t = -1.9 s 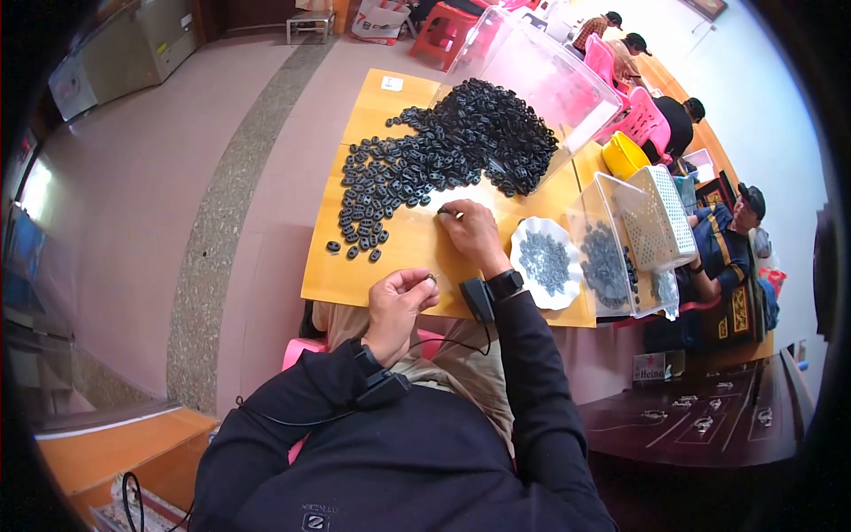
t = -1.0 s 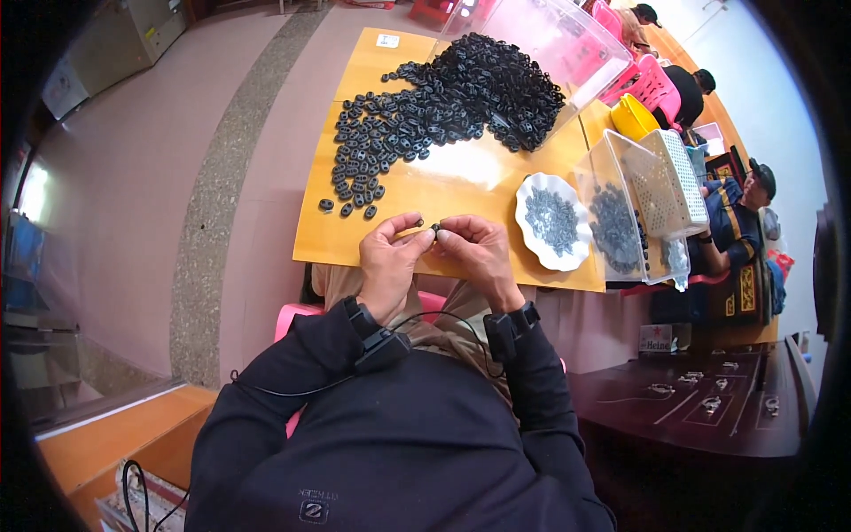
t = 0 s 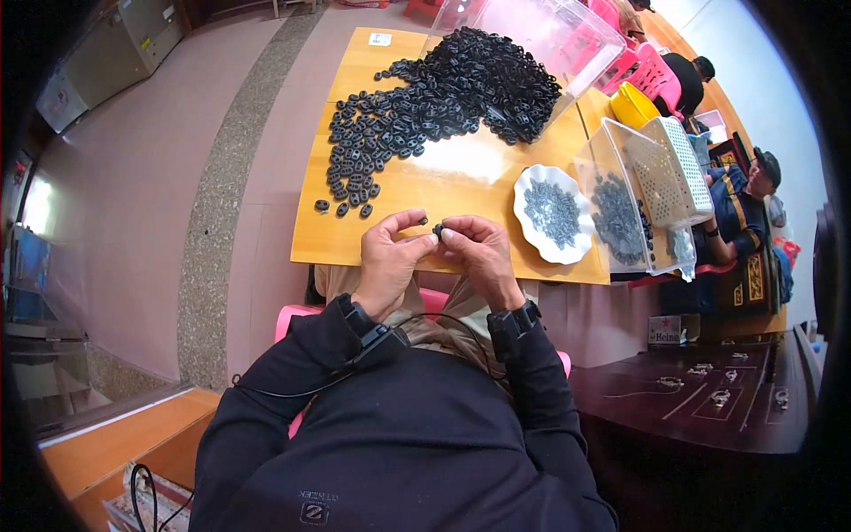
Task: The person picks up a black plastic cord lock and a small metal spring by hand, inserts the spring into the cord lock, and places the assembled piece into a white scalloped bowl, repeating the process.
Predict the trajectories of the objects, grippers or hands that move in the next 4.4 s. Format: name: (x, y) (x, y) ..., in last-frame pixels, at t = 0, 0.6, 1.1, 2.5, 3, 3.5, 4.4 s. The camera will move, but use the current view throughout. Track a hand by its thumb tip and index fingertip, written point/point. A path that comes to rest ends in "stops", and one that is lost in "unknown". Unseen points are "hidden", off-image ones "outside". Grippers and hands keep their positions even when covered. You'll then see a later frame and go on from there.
black oval cord lock shell: hidden hidden hidden (420, 153) (422, 166) (421, 160) (437, 195)
left hand: (433, 237)/(425, 215) (431, 236)/(425, 219) (430, 236)/(424, 221) (420, 228)/(417, 222) (418, 225)/(416, 221) stops
right hand: (447, 232)/(443, 225) (439, 248)/(439, 232) (441, 248)/(444, 232) (431, 162)/(434, 154) (429, 171)/(437, 168) (419, 169)/(423, 156) (439, 197)/(439, 187)

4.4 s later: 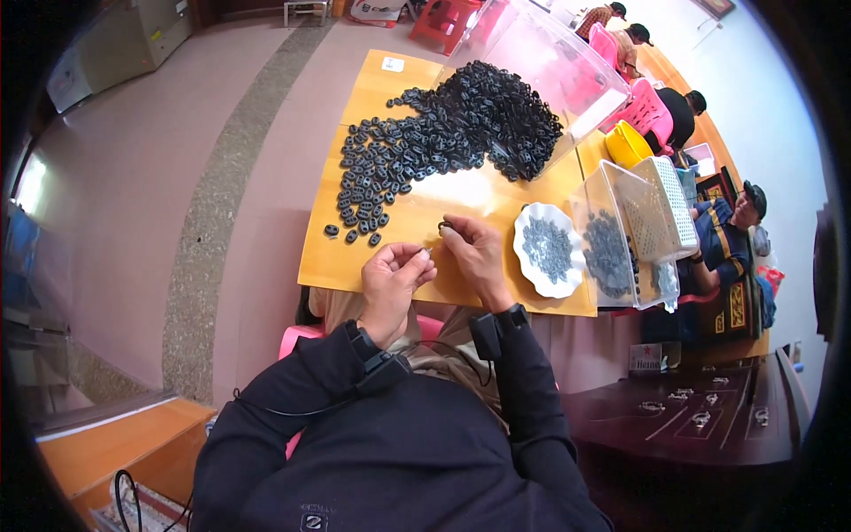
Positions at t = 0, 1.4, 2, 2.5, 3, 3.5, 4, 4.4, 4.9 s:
small black plunger with spring: (427, 250) hidden (433, 258) (438, 261) (439, 262) (440, 264) (442, 265) (443, 267) hidden
black oval cord lock shell: (443, 227) (448, 262) (447, 263) (448, 264) (451, 260) (452, 258) (452, 259) (447, 263) (452, 266)
right hand: (445, 229)/(445, 219) (450, 269)/(447, 257) (450, 270)/(447, 255) (452, 269)/(448, 256) (456, 266)/(454, 250) (459, 265)/(454, 251) (461, 263)/(455, 252) (455, 267)/(449, 257) (461, 269)/(453, 263)

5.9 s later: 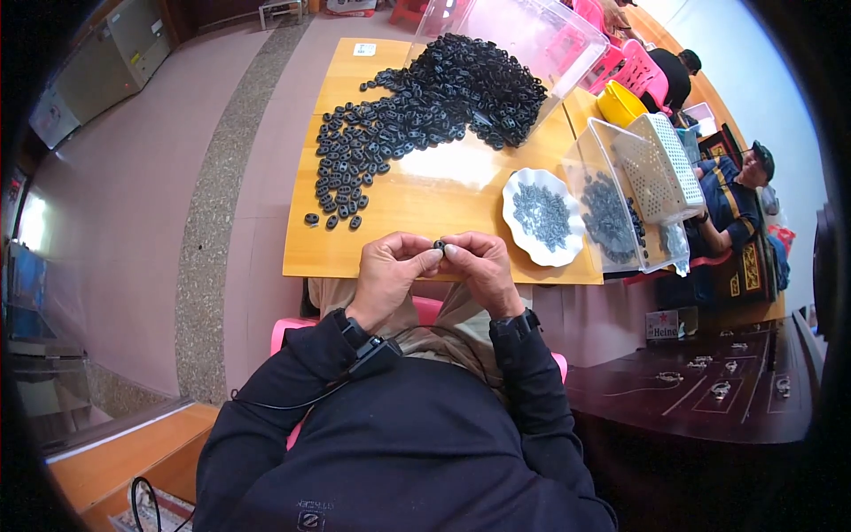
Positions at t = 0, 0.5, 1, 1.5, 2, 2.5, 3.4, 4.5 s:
black oval cord lock shell: (439, 246) (440, 250) (444, 246) (439, 254) (438, 258) (449, 270) hidden hidden
left hand: (435, 253)/(433, 247) (441, 258)/(442, 249) (438, 249)/(440, 242) (432, 254)/(434, 251) (436, 261)/(435, 257) (440, 267)/(441, 264) (436, 264)/(437, 263) (442, 261)/(444, 260)
right hand: (452, 248)/(443, 243) (452, 255)/(443, 251) (450, 249)/(438, 244) (436, 264)/(441, 250) (433, 271)/(442, 264) (444, 278)/(451, 268) (668, 213)/(669, 208) (461, 150)/(465, 144)

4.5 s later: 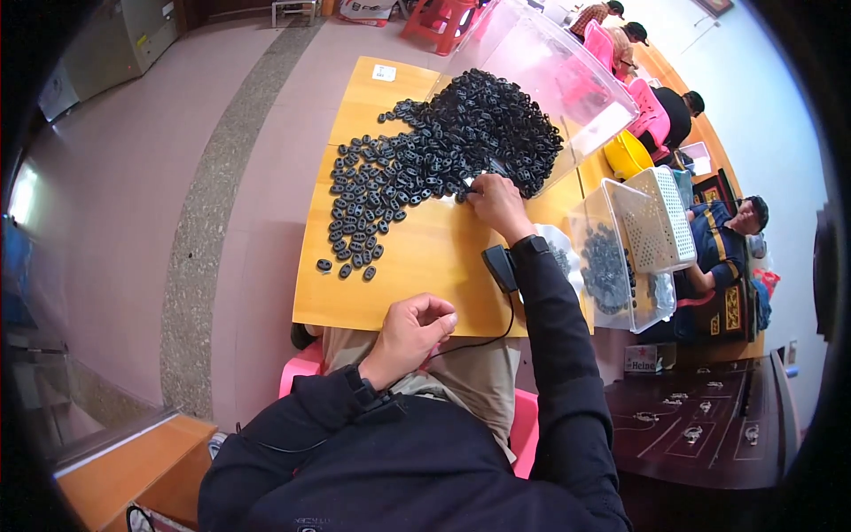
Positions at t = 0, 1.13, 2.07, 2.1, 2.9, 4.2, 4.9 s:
black oval cord lock shell: hidden hidden (467, 215) (467, 215) (463, 233) (470, 241) (470, 241)
right hand: (473, 196)/(477, 189) (461, 205)/(465, 198) (469, 203)/(470, 203) (469, 204)/(471, 203) (470, 220)/(473, 219) (467, 332)/(472, 326) (546, 291)/(548, 285)

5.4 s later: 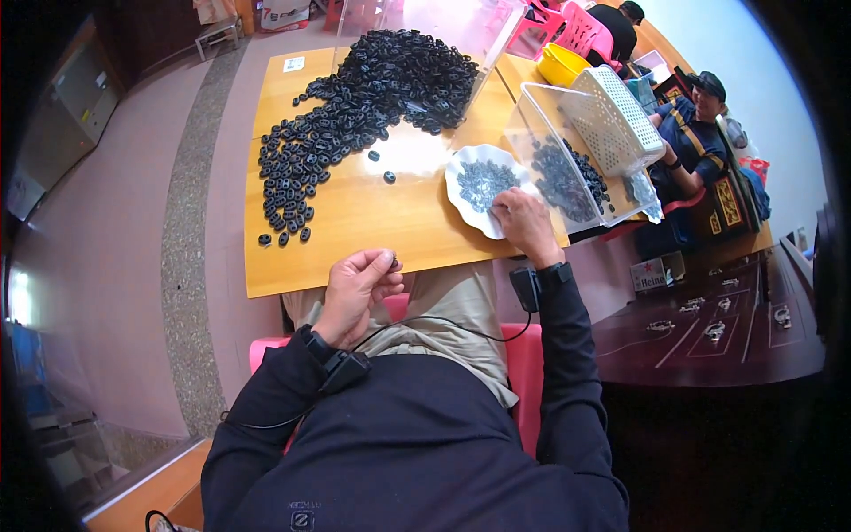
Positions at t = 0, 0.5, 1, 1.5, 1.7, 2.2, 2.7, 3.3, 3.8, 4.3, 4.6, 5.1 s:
small metal spring: hidden hidden hidden hidden hidden hidden hidden (478, 228) (476, 229) (492, 213) (474, 220) (413, 264)
left hand: (385, 253)/(394, 261) (387, 254)/(396, 262) (386, 255)/(395, 263) (385, 255)/(393, 261) (384, 254)/(393, 260) (387, 258)/(397, 263) (388, 258)/(396, 263) (383, 254)/(391, 258) (382, 255)/(391, 259) (386, 255)/(394, 258) (391, 263)/(395, 258) (403, 267)/(412, 265)
right hand: (498, 207)/(500, 206) (494, 204)/(495, 202) (495, 202)/(497, 203) (489, 205)/(491, 207) (490, 204)/(491, 205) (489, 218)/(486, 215) (480, 220)/(481, 217) (477, 234)/(487, 222) (482, 233)/(486, 227) (494, 217)/(494, 213) (477, 225)/(474, 223) (418, 264)/(414, 263)

